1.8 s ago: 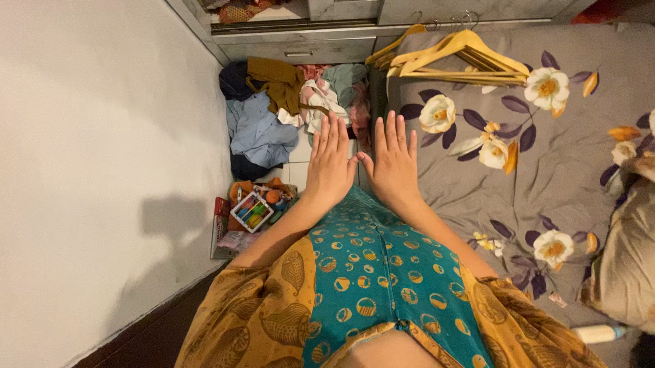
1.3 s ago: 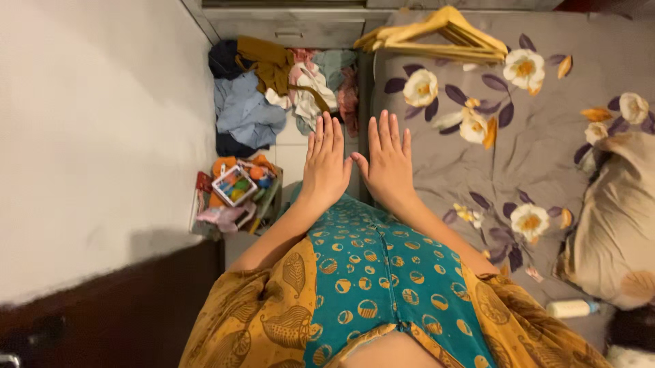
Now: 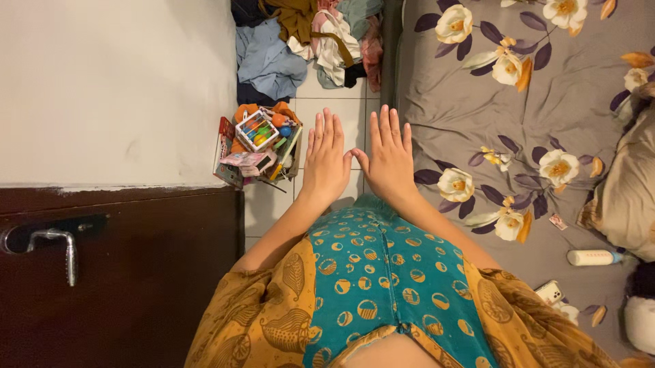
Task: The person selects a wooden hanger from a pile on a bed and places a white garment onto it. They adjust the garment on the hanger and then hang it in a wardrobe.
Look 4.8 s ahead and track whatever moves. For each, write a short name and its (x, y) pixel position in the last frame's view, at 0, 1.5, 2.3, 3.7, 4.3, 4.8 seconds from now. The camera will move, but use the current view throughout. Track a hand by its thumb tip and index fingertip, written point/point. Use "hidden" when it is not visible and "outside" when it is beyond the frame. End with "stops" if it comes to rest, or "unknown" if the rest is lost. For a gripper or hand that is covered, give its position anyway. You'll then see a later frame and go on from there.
left hand: (349, 152)/(334, 116) (352, 154)/(335, 116) (356, 158)/(343, 121) (360, 162)/(336, 126) (342, 153)/(325, 118) (338, 149)/(321, 112)
right hand: (353, 152)/(376, 115) (356, 151)/(379, 116) (361, 155)/(375, 114) (359, 162)/(379, 124) (345, 154)/(368, 115) (339, 149)/(364, 112)

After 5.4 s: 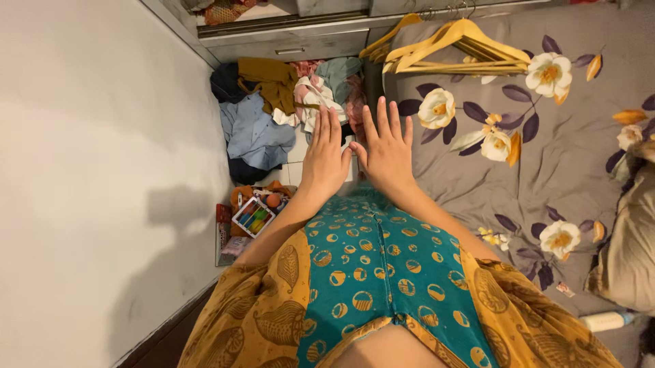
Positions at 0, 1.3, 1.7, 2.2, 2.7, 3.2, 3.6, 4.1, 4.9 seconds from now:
left hand: (349, 146)/(330, 108) (410, 99)/(408, 48) (393, 88)/(390, 37) (372, 75)/(376, 19) (368, 70)/(380, 15) (369, 66)/(379, 13) (371, 67)/(379, 16) (373, 72)/(380, 22) (403, 68)/(410, 26)
right hand: (352, 144)/(367, 106) (413, 95)/(452, 52) (394, 87)/(432, 48) (375, 73)/(414, 36) (372, 66)/(404, 35) (375, 64)/(411, 36) (377, 67)/(411, 38) (379, 72)/(416, 40) (406, 66)/(441, 41)

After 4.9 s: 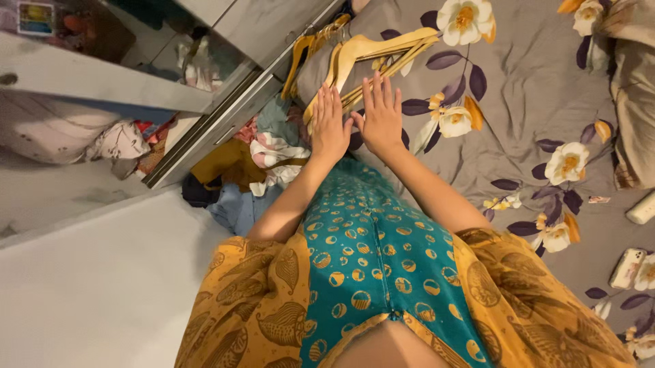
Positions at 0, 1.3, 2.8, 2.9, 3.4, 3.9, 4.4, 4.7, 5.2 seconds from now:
wooden hanger: (355, 47) (370, 26) (353, 68) (346, 80) (323, 133) (268, 177) (223, 203) (210, 206) (202, 209)
left hand: (351, 119)/(334, 86) (366, 72)/(357, 36) (334, 104)/(323, 73) (331, 115)/(320, 85) (312, 168)/(295, 140) (267, 215)/(237, 193) (231, 241)/(199, 226) (216, 244)/(185, 228) (208, 246)/(175, 231)
right hand: (353, 115)/(367, 78) (370, 52)/(385, 16) (385, 83)/(373, 55) (381, 96)/(370, 65) (355, 151)/(344, 119) (305, 191)/(283, 165) (260, 213)/(233, 192) (246, 216)/(217, 193) (238, 218)/(207, 197)

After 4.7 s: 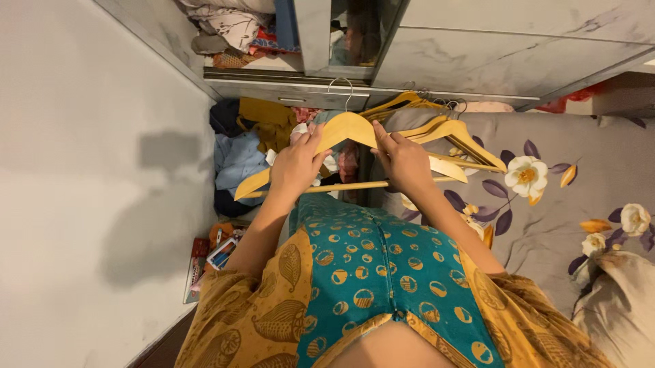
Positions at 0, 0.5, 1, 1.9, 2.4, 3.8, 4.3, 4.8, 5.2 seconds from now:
wooden hanger: (348, 126) (342, 122) (335, 119) (336, 118) (344, 98) (362, 83) (355, 81) (332, 67) (335, 69)
mirrored sliding wardrobe door: (350, 36) (350, 36) (350, 36) (350, 36) (350, 36) (350, 36) (350, 36) outside outside
left hand: (329, 153)/(320, 124) (324, 149)/(315, 120) (317, 145)/(308, 114) (317, 144)/(308, 112) (323, 127)/(316, 93) (338, 113)/(335, 73) (334, 111)/(330, 74) (313, 95)/(307, 58) (314, 96)/(308, 60)
right hand: (372, 151)/(375, 120) (366, 148)/(368, 117) (358, 147)/(362, 114) (362, 145)/(364, 113) (368, 125)/(372, 92) outside outside outside outside

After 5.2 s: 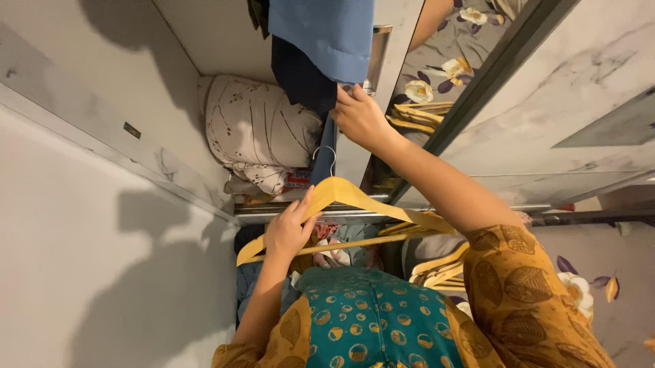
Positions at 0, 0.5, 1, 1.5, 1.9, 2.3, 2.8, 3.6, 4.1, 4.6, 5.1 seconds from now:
wooden hanger: (335, 190) (347, 192) (364, 163) (367, 151) (364, 156) (368, 155) (368, 156) (371, 158) (373, 162) (372, 165) (357, 158)
mirrored sliding wardrobe door: (423, 92) (420, 101) (435, 100) (440, 93) (439, 85) (439, 88) (435, 92) (434, 101) (438, 103) (434, 108) hidden
left hand: (319, 213)/(312, 186) (329, 217)/(324, 187) (337, 181)/(338, 154) (333, 171)/(340, 140) (335, 176)/(335, 146) (338, 177)/(339, 146) (338, 178)/(339, 147) (340, 182)/(342, 151) (342, 184)/(344, 153) (343, 187)/(344, 156) (338, 186)/(332, 154)
right hand: (342, 120)/(346, 113) (358, 119)/(349, 102) (377, 113)/(371, 104) (386, 118)/(391, 111) (398, 117)/(398, 104) (405, 124)/(407, 100) (419, 101)/(415, 91) (435, 105)/(429, 96) (433, 111)/(431, 102) (427, 104)/(439, 102) (391, 187)/(392, 147)

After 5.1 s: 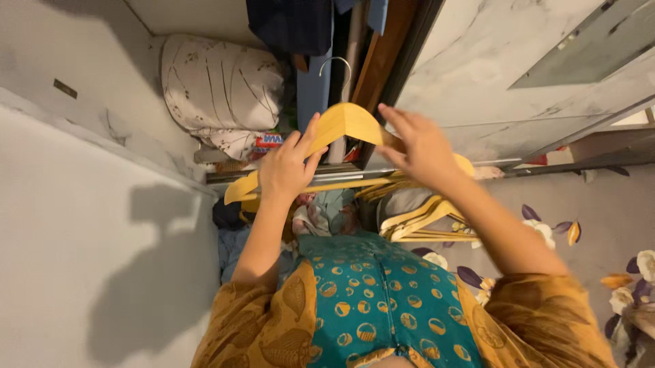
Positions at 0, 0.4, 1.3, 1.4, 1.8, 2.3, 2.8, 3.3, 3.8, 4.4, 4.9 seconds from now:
wooden hanger: (345, 119) (340, 121) (351, 132) (350, 135) (332, 137) (325, 140) (324, 140) (328, 146) (328, 146) (327, 153) (330, 159)
left hand: (325, 149)/(317, 114) (323, 154)/(313, 118) (335, 169)/(324, 138) (333, 173)/(322, 142) (314, 173)/(304, 140) (303, 170)/(292, 143) (301, 173)/(291, 147) (303, 175)/(298, 150) (302, 176)/(300, 150) (302, 183)/(298, 157) (306, 188)/(300, 164)
right hand: (381, 149)/(384, 105) (369, 149)/(370, 110) (381, 156)/(378, 118) (380, 158)/(377, 120) (361, 162)/(359, 125) (351, 167)/(351, 131) (347, 167)/(349, 131) (349, 175)/(352, 141) (348, 172)/(351, 138) (349, 179)/(350, 145) (351, 184)/(353, 151)

